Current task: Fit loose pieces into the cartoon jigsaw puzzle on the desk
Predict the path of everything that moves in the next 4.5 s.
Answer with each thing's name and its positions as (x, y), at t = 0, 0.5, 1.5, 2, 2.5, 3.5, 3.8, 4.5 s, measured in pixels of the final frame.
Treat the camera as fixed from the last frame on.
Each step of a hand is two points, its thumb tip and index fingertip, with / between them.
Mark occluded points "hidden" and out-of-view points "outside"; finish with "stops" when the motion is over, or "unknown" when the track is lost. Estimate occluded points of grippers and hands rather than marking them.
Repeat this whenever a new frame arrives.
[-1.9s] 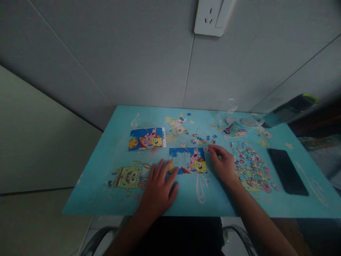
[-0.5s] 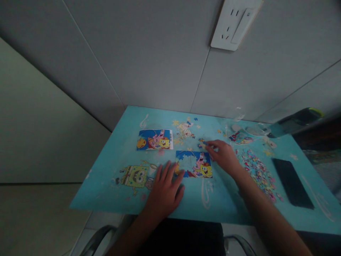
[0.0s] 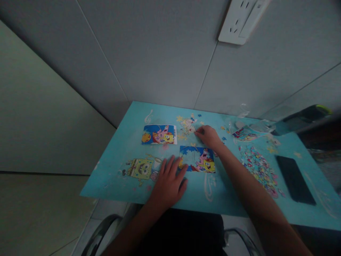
small multicolored jigsaw piece: (195, 133) (196, 154) (195, 159) (196, 158) (192, 157) (193, 140) stops
right hand: (197, 133)/(198, 133) (200, 156)/(196, 156) (199, 160)/(194, 162) (200, 158)/(195, 161) (196, 159)/(191, 163) (196, 138)/(193, 138) (194, 138)/(191, 138) (204, 137)/(201, 137)

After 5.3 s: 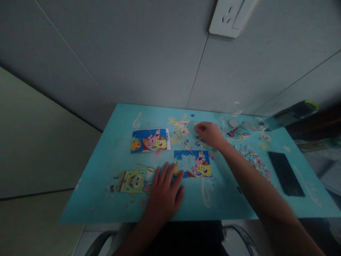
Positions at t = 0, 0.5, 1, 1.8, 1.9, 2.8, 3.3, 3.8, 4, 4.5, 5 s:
small blue patterned jigsaw piece: (195, 129) (195, 158) (194, 158) (199, 158) (200, 158) (196, 159) stops
right hand: (197, 129)/(195, 130) (197, 160)/(195, 162) (196, 161)/(193, 162) (202, 158)/(197, 157) (203, 158)/(199, 156) (198, 164)/(194, 160) (197, 166)/(194, 161) (197, 166)/(194, 162) (201, 163)/(194, 161) stops

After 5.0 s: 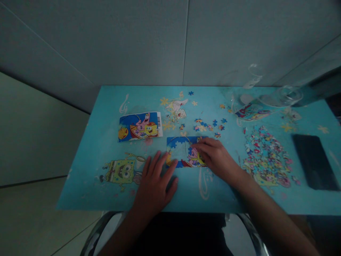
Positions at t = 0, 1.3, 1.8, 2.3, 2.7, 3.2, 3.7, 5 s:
small blue patterned jigsaw piece: (192, 148) (191, 149) (191, 147) (190, 150) (190, 152) (192, 152) (193, 150) (217, 134)
right hand: (200, 151)/(191, 147) (198, 152)/(188, 149) (198, 151)/(190, 147) (192, 155)/(190, 149) (192, 156)/(192, 151) (193, 155)/(195, 154) (196, 152)/(194, 151) (222, 140)/(218, 138)

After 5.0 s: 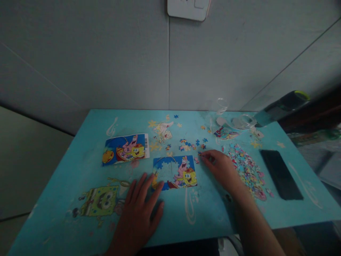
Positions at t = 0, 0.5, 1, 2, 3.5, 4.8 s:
cartoon reference picture card: (126, 149) (126, 149) (126, 149) (125, 150) (138, 144) (138, 144)
small blue jigsaw piece: hidden hidden (205, 144) (200, 145) (178, 172) (168, 184)
left hand: (158, 202)/(163, 184) (159, 202)/(163, 183) (158, 201)/(164, 183) (135, 163)/(132, 147) (163, 187)/(165, 186) (165, 187)/(169, 179)
right hand: (205, 158)/(201, 156) (210, 153)/(206, 150) (207, 144)/(207, 140) (204, 145)/(205, 143) (182, 174)/(179, 173) (172, 184)/(168, 181)

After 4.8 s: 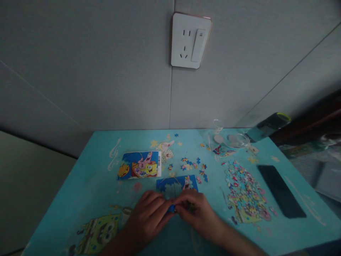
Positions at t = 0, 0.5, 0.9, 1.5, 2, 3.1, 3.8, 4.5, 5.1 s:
small blue jigsaw piece: (173, 208) (181, 191) (178, 195) (184, 168) hidden hidden hidden hidden hidden
small blue and pink jigsaw piece: hidden hidden hidden hidden (187, 181) (186, 188) (180, 196) (177, 197) (179, 191)
left hand: (170, 212)/(174, 202) (165, 204)/(167, 193) (160, 199)/(163, 188) (154, 196)/(156, 186) (156, 196)/(158, 185) (159, 201)/(164, 188) (162, 206)/(161, 197) (162, 206)/(161, 197) (161, 205)/(163, 196)
right hand: (177, 208)/(173, 205) (185, 194)/(181, 195) (182, 197)/(178, 197) (185, 169)/(184, 167) (190, 182)/(186, 178) (186, 190)/(186, 189) (184, 197)/(181, 196) (181, 198)/(178, 199) (183, 192)/(180, 192)

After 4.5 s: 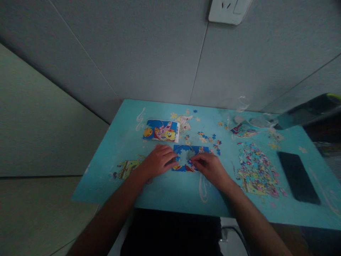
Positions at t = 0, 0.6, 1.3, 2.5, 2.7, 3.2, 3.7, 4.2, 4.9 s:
small blue and pink jigsaw piece: (190, 160) (193, 156) (197, 137) hidden hidden hidden hidden hidden hidden
small dark blue jigsaw piece: hidden hidden hidden hidden hidden (212, 138) (212, 142) (198, 155) (194, 159)
left hand: (177, 164)/(176, 158) (177, 163)/(178, 158) (175, 163)/(177, 158) (174, 161)/(177, 156) (174, 162)/(177, 157) (175, 163)/(177, 158) (178, 152)/(180, 145) (188, 141)/(192, 135) (179, 149)/(183, 146)
right hand: (194, 162)/(190, 162) (196, 157)/(193, 157) (201, 139)/(198, 136) (220, 152)/(217, 145) (221, 151)/(218, 144) (213, 139)/(215, 136) (214, 143)/(212, 141) (201, 159)/(195, 154) (197, 163)/(194, 160)

